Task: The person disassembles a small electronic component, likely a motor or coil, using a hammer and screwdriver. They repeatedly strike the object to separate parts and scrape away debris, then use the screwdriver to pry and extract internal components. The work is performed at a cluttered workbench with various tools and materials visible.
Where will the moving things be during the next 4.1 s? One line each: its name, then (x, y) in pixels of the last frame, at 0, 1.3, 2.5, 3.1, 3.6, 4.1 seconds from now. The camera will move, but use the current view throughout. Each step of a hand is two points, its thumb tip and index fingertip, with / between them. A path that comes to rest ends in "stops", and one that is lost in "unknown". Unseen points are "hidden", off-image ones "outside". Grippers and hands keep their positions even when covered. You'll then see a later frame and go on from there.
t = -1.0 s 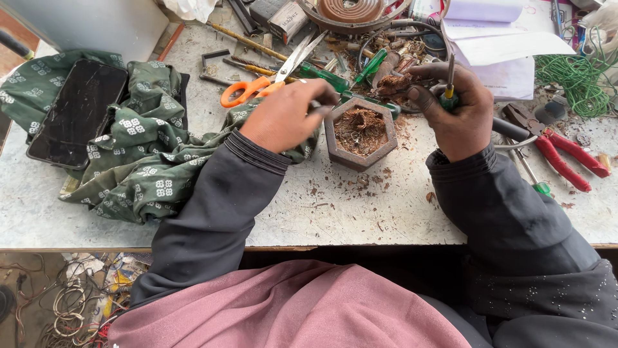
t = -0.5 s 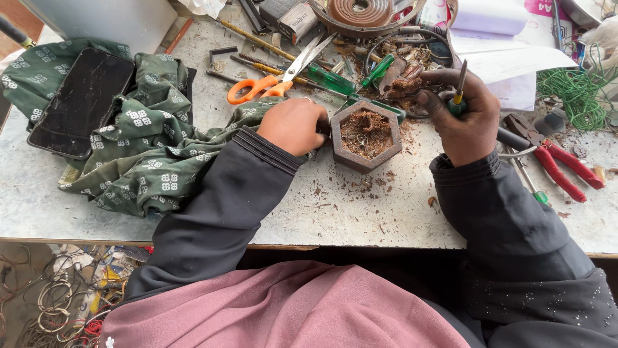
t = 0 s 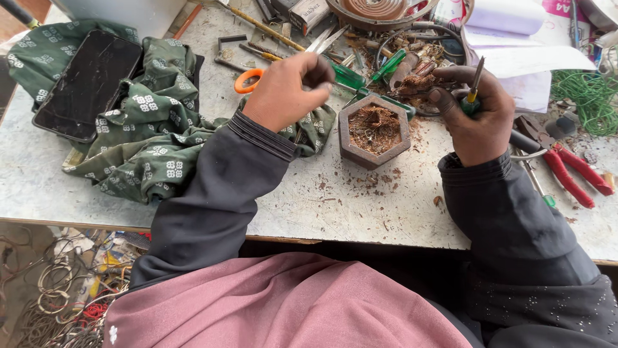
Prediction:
green and yellow handled screwdriver: (472, 95) (473, 93) (473, 90) (476, 91) (482, 91) (485, 88)
rusty copper coil component: (418, 84) (419, 79) (420, 77) (425, 78) (433, 77) (434, 75)
left hand: (329, 92)/(328, 85) (364, 122)/(364, 115) (335, 110)/(327, 105) (365, 112)/(361, 105) (409, 170)/(416, 171) (400, 166)/(401, 165)
right hand: (432, 94)/(443, 75) (435, 92)/(445, 76) (435, 89)/(445, 71) (440, 88)/(448, 71) (445, 89)/(456, 68) (447, 84)/(460, 68)

